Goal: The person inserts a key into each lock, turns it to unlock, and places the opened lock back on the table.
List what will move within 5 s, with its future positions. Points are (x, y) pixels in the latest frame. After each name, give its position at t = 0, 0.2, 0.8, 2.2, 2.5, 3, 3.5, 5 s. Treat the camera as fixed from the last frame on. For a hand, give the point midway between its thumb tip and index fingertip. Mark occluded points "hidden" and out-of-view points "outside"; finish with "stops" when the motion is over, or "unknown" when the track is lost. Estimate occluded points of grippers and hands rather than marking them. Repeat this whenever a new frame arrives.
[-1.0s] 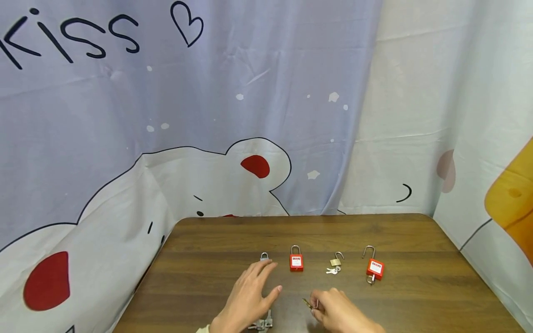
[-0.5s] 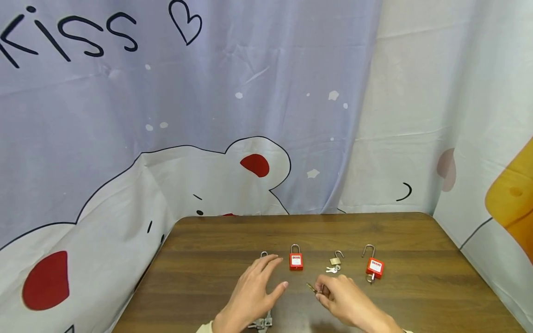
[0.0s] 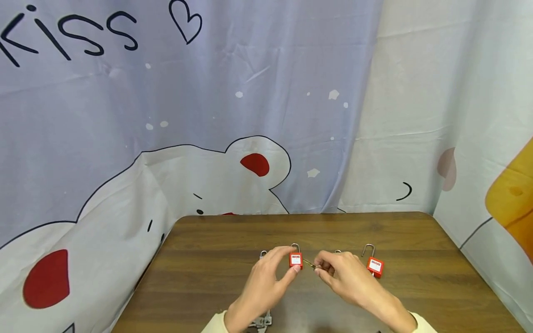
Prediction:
single brass key: (311, 265) (309, 258) (306, 259) (315, 259) (322, 260) (327, 263) (328, 263) (332, 266)
left hand: (295, 256) (298, 252) (299, 254) (296, 239) (294, 239) (292, 254) stops
right hand: (312, 269) (310, 262) (307, 262) (319, 265) (325, 267) (329, 270) (330, 269) (336, 274)

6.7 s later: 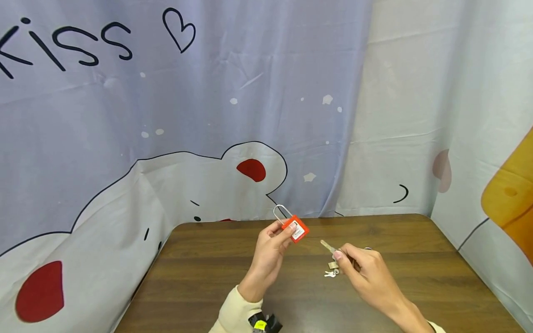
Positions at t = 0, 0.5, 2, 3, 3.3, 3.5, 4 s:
red padlock: (295, 228) (290, 231) (304, 249) (306, 256) (306, 260) (307, 261) (305, 268)
single brass key: (330, 248) (319, 250) (319, 258) (321, 267) (319, 276) (317, 278) (311, 283)
left hand: (293, 223) (287, 223) (300, 243) (302, 250) (304, 255) (305, 256) (306, 265)
right hand: (333, 258) (322, 260) (315, 266) (321, 262) (329, 254) (332, 249) (320, 247)

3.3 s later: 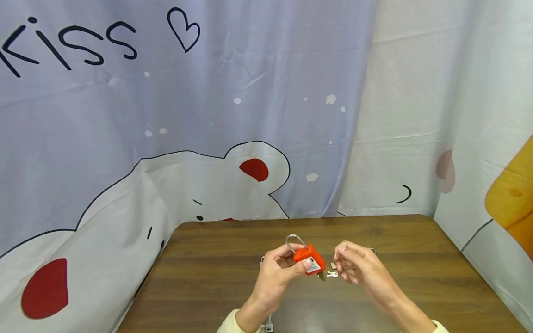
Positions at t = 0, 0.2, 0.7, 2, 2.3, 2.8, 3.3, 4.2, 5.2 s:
red padlock: (310, 260) (311, 260) (310, 267) (314, 279) (312, 279) (312, 279) (307, 271) (302, 246) (303, 259)
single brass key: (322, 276) (321, 277) (315, 282) hidden hidden (312, 292) (308, 286) (303, 261) (305, 273)
left hand: (307, 254) (308, 256) (310, 264) (312, 276) (311, 277) (311, 274) (307, 268) (300, 243) (300, 254)
right hand: (333, 254) (335, 249) (324, 246) (307, 261) (307, 261) (301, 262) (307, 253) (315, 285) (319, 307)

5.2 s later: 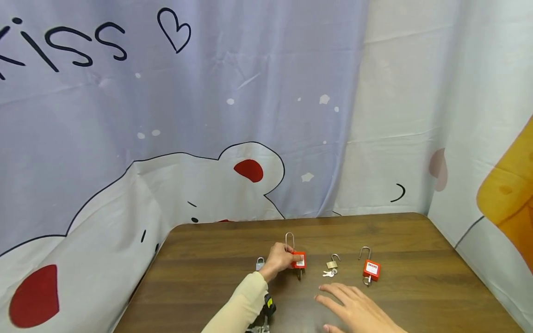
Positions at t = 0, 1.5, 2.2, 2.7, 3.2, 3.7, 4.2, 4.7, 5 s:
left hand: (296, 255) (285, 257) (283, 244) (264, 240) (249, 244) (245, 247) (244, 250) stops
right hand: (314, 308) (312, 303) (303, 281) (286, 279) (262, 289) (255, 321) outside stops

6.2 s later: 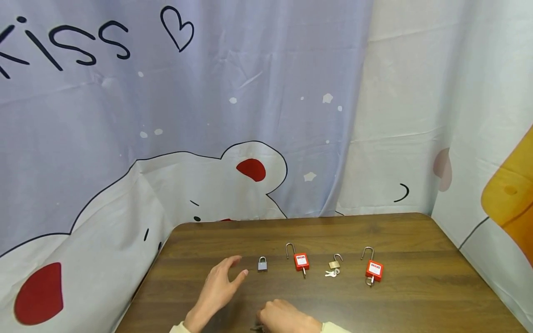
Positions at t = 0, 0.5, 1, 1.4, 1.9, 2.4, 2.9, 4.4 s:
bunch of silver keys: (257, 327) (258, 327) (257, 326) (259, 326) (263, 324) (269, 303) (292, 277) (326, 253)
left hand: (243, 262) (243, 268) (243, 269) (243, 269) (242, 267) (243, 263) (249, 262) (299, 243)
right hand: (264, 323) (267, 321) (263, 319) (263, 318) (261, 313) (267, 294) (290, 271) (325, 247)

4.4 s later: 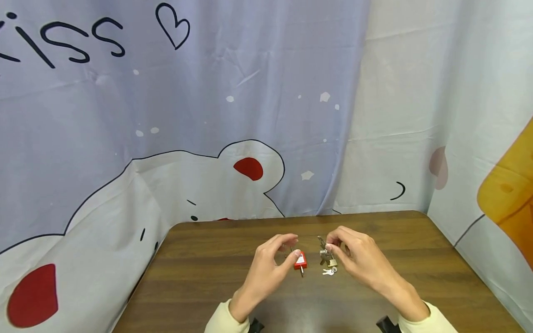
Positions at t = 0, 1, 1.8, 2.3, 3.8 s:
bunch of silver keys: (324, 253) (308, 258) (305, 258) (307, 263) (328, 268)
left hand: (296, 243) (299, 243) (294, 241) (285, 239) (261, 261)
right hand: (323, 246) (307, 250) (299, 255) (301, 257) (322, 263)

